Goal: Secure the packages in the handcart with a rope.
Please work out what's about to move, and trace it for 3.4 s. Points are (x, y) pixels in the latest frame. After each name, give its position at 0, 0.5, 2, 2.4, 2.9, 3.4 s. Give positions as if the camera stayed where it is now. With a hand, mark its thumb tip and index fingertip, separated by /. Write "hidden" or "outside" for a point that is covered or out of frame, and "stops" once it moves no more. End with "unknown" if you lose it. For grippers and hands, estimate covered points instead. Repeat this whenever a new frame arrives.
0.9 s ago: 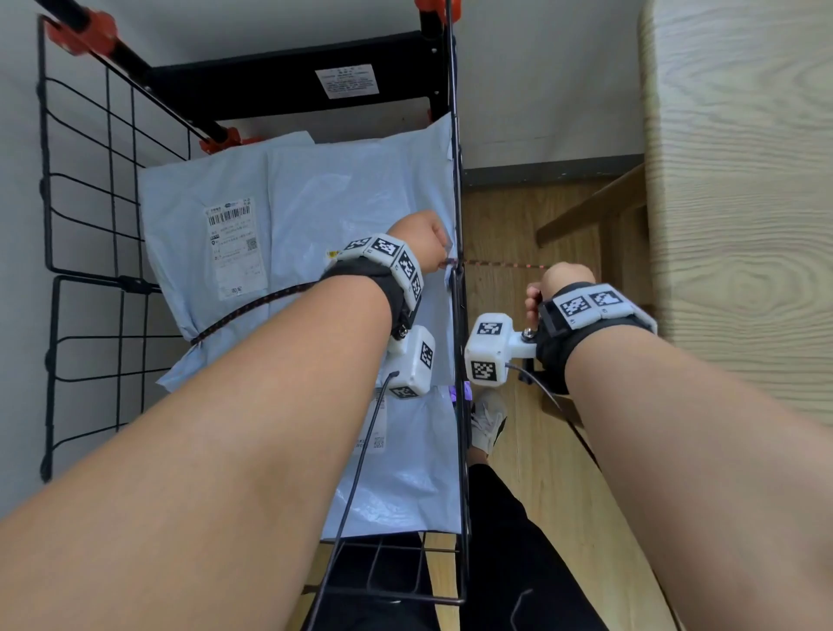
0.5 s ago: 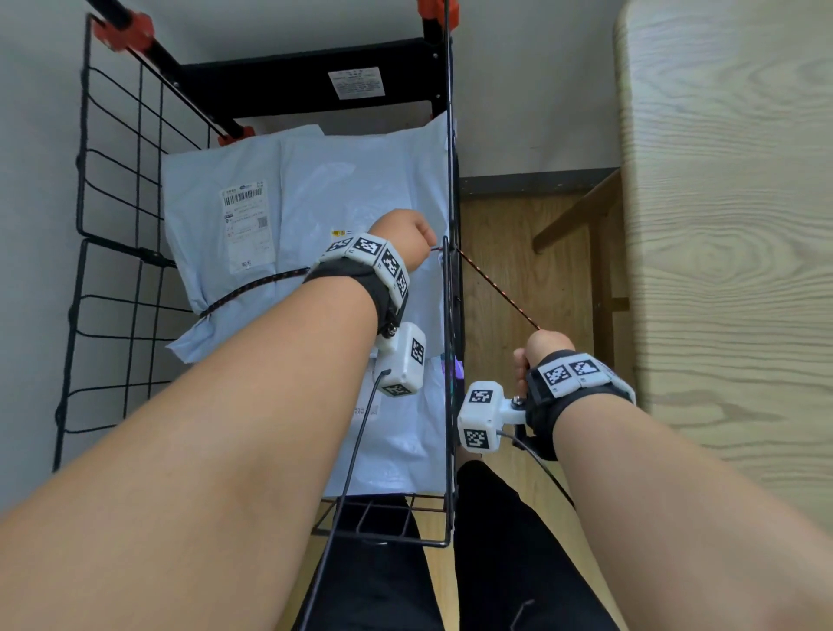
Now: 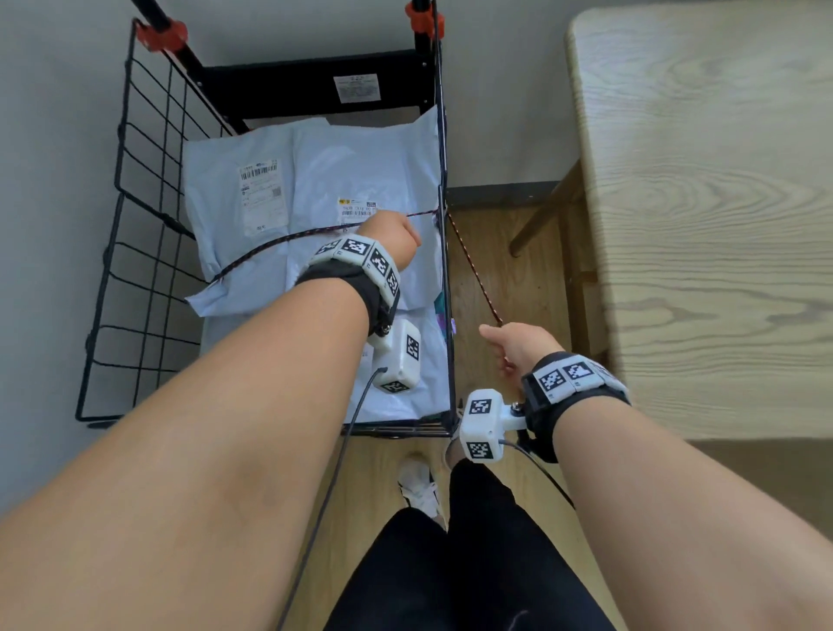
dark braided elastic rope: (427, 213) (412, 233) (465, 305) (455, 309) (444, 317) (446, 321)
left hand: (407, 240)/(422, 242) (383, 305)/(403, 305) (454, 426)/(436, 422) (462, 417)/(448, 420) stops
right hand: (476, 328)/(489, 346) (489, 358)/(483, 372) (485, 398)/(485, 394) (465, 379)/(471, 383) (448, 370)/(449, 368) (450, 373)/(443, 366)

